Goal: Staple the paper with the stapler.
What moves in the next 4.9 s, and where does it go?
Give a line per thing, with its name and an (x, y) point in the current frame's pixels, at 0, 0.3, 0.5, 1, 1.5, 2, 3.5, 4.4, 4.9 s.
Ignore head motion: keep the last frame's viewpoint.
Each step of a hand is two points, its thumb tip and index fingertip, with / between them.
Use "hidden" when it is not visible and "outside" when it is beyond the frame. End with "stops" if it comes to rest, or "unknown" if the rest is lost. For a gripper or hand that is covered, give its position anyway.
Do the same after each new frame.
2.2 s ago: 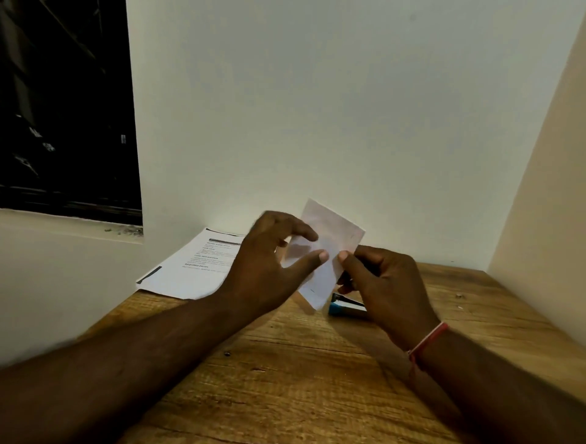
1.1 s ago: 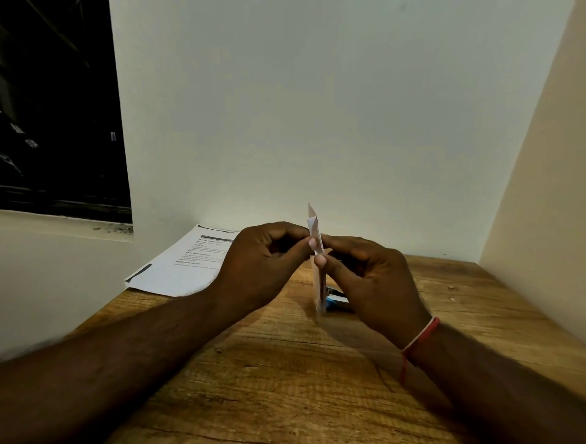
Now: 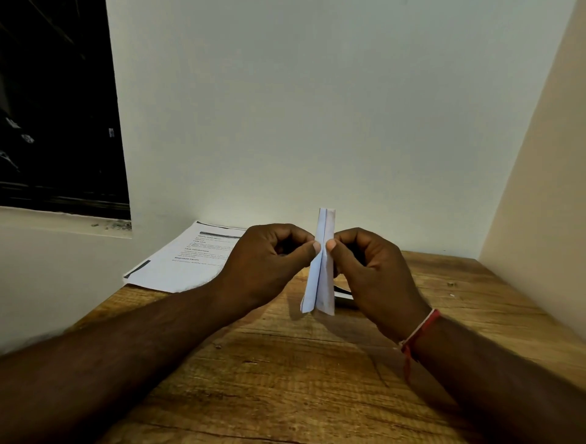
folded white paper: (321, 261) (315, 248) (311, 246) (321, 224) (311, 212) (317, 217) (321, 216) (328, 235) (317, 259)
blue and silver stapler: (346, 298) (346, 298) (346, 298) (346, 298) (341, 291) (337, 270) (337, 271) (343, 301) (343, 301)
left hand: (310, 243)/(313, 249) (312, 229)/(290, 210) (310, 246)/(295, 225) (305, 246)/(295, 228) (289, 235)/(278, 211) (296, 239)/(284, 217) (299, 239)/(285, 217) (281, 195)/(271, 252) (303, 241)/(302, 247)
right hand: (335, 241)/(328, 250) (348, 234)/(334, 238) (353, 234)/(335, 240) (348, 240)/(341, 248) (320, 303)/(330, 293) (336, 251)/(326, 251) (327, 251)/(323, 254) (349, 234)/(346, 231) (335, 244)/(337, 235)

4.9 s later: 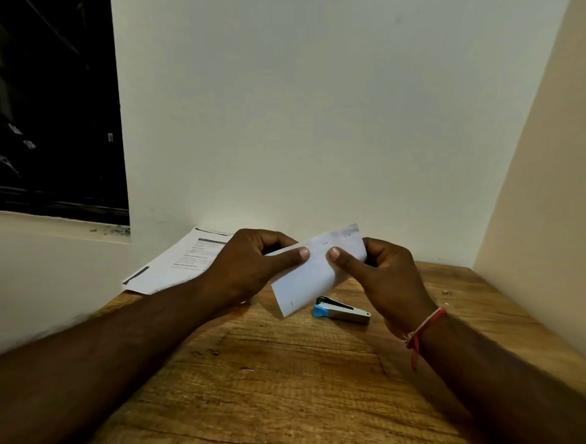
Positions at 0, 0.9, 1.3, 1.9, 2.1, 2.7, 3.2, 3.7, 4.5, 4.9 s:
folded white paper: (316, 267) (315, 270) (305, 279) (319, 264) (318, 260) (317, 259) (331, 251) (315, 233) (311, 224) (316, 226)
blue and silver stapler: (342, 311) (342, 311) (342, 311) (342, 311) (342, 311) (342, 311) (342, 311) (342, 311) (332, 281) (335, 284)
left hand: (303, 249)/(301, 255) (308, 248)/(308, 254) (319, 246)/(320, 261) (311, 264)/(316, 259) (308, 268)/(311, 268) (309, 258)/(309, 262) (310, 269)/(312, 260) (306, 258)/(293, 236) (304, 260)/(297, 219) (307, 263)/(301, 220)
right hand: (334, 252)/(336, 244) (337, 257)/(337, 245) (323, 274)/(328, 223) (342, 255)/(343, 223) (352, 245)/(354, 220) (322, 262)/(320, 270) (333, 255)/(327, 262) (342, 255)/(331, 259) (336, 256)/(317, 261) (335, 256)/(318, 262)

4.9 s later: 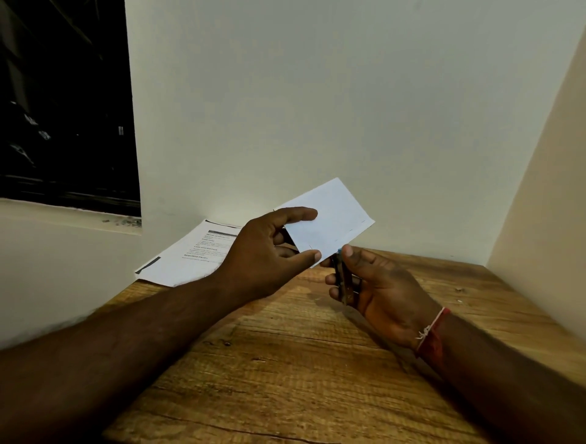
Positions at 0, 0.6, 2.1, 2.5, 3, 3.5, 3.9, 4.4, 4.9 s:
folded white paper: (327, 220) (335, 225) (327, 222) (338, 234) (329, 269) (330, 289) (331, 275) (317, 249) (328, 262)
blue and silver stapler: (345, 277) (338, 282) (341, 287) (348, 306) stops
left hand: (317, 256)/(312, 214) (313, 242)/(319, 215) (285, 244)/(306, 222) (305, 230)/(304, 244) (305, 238)/(303, 242) (314, 244)/(312, 250) (305, 236)/(306, 240) (287, 221)/(288, 216) (326, 248)/(331, 231)
right hand: (345, 251)/(327, 256) (339, 258)/(323, 264) (320, 293)/(325, 286) (331, 275)/(350, 247) (360, 239)/(357, 249) (339, 258)/(348, 239) (349, 249)/(356, 223) (356, 249)/(362, 231) (335, 257)/(355, 207)

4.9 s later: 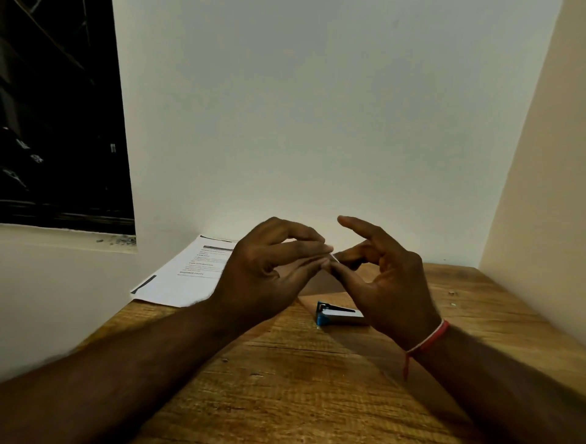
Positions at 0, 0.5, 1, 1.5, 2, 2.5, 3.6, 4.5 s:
folded white paper: (320, 273) (318, 276) (320, 280) (314, 283) (319, 276) (331, 267) (321, 266) (307, 281)
left hand: (318, 259)/(322, 241) (316, 261)/(319, 236) (313, 262)/(323, 237) (313, 271)/(317, 255) (304, 257)/(304, 248) (292, 254)/(292, 245) (287, 278)/(296, 273) (291, 273)/(294, 265)
right hand: (328, 267)/(345, 217) (330, 264)/(343, 219) (332, 263)/(339, 226) (331, 271)/(329, 260) (354, 253)/(358, 246) (366, 250)/(370, 241) (357, 278)/(360, 273) (351, 270)/(352, 257)

